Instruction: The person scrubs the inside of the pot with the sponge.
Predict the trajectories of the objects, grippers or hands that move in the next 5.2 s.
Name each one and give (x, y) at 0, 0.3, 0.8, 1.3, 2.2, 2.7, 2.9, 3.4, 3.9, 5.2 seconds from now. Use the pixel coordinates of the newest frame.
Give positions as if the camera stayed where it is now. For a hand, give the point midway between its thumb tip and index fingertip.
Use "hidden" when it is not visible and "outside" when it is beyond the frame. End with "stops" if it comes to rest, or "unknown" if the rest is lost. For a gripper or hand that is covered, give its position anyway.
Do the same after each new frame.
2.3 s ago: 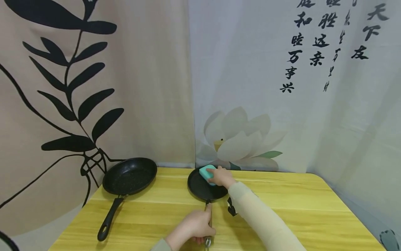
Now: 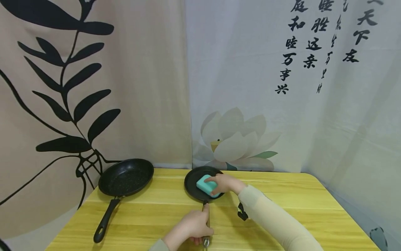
turquoise sponge: (208, 185) (205, 186) (201, 188) (199, 187) (194, 181) (195, 178) (196, 177) (200, 177) (202, 179) (219, 169)
right hand: (203, 188) (202, 189) (198, 191) (195, 190) (190, 184) (191, 179) (191, 178) (195, 179) (198, 183) (217, 167)

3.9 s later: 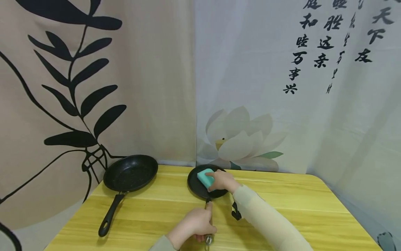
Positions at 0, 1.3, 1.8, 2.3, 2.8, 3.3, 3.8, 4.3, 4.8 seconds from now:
turquoise sponge: (207, 178) (224, 168) (224, 169) (230, 171) (247, 175) (263, 178) (280, 176) (279, 173) (283, 171)
flat black pan with wooden handle: (208, 183) (209, 182) (209, 182) (216, 183) (231, 185) (248, 188) (261, 186) (264, 184) (265, 182)
left hand: (209, 215) (210, 215) (211, 216) (217, 218) (233, 222) (251, 224) (271, 222) (280, 218) (282, 216)
right hand: (202, 182) (222, 166) (222, 168) (228, 170) (244, 173) (262, 176) (278, 174) (278, 170) (281, 169)

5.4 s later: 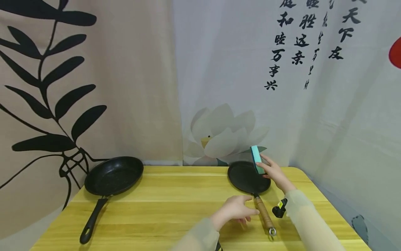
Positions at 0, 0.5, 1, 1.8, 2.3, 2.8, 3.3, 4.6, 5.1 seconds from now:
turquoise sponge: (257, 160) (232, 157) (206, 162) (175, 165) (168, 167) (162, 169) (158, 173) (181, 181) (197, 181)
deep black frying pan with black handle: (114, 177) (114, 177) (114, 177) (114, 177) (114, 177) (115, 177) (128, 180) (158, 182) (175, 182)
left hand: (252, 204) (229, 206) (193, 202) (111, 189) (101, 202) (102, 203) (115, 206) (145, 211) (163, 210)
right hand: (255, 157) (229, 156) (202, 162) (171, 164) (164, 166) (160, 170) (156, 175) (179, 182) (195, 182)

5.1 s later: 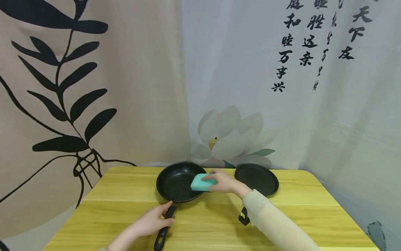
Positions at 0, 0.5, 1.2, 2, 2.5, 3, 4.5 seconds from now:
turquoise sponge: (204, 183) (215, 179) (215, 177) (216, 178) (213, 182) (210, 185) (206, 190)
deep black frying pan with black handle: (182, 183) (194, 181) stops
left hand: (171, 210) (190, 208) (196, 207) (198, 212) stops
right hand: (202, 183) (214, 179) (213, 177) (213, 178) (211, 181) (208, 184) (199, 188)

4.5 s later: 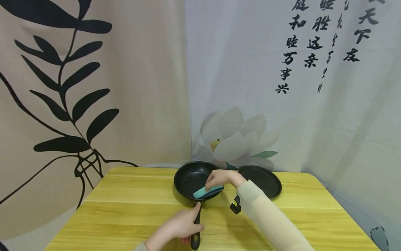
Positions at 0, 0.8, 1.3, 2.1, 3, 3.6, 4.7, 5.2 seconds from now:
turquoise sponge: (208, 192) (203, 191) (200, 190) (191, 187) (187, 181) (187, 178) (193, 171) (198, 171)
right hand: (201, 189) (198, 187) (194, 186) (187, 182) (182, 175) (181, 173) (186, 173) (192, 175)

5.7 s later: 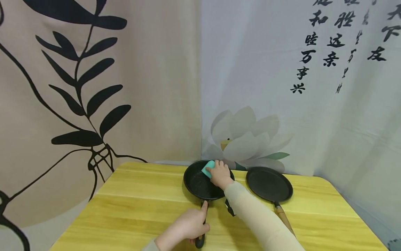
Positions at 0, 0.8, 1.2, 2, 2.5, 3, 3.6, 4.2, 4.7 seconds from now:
turquoise sponge: (210, 169) (216, 170) (217, 170) (222, 172) (226, 177) (228, 183) (228, 187) (224, 190) (220, 190)
right hand: (204, 173) (211, 174) (211, 174) (216, 177) (220, 181) (222, 186) (218, 190) (211, 192) (207, 189)

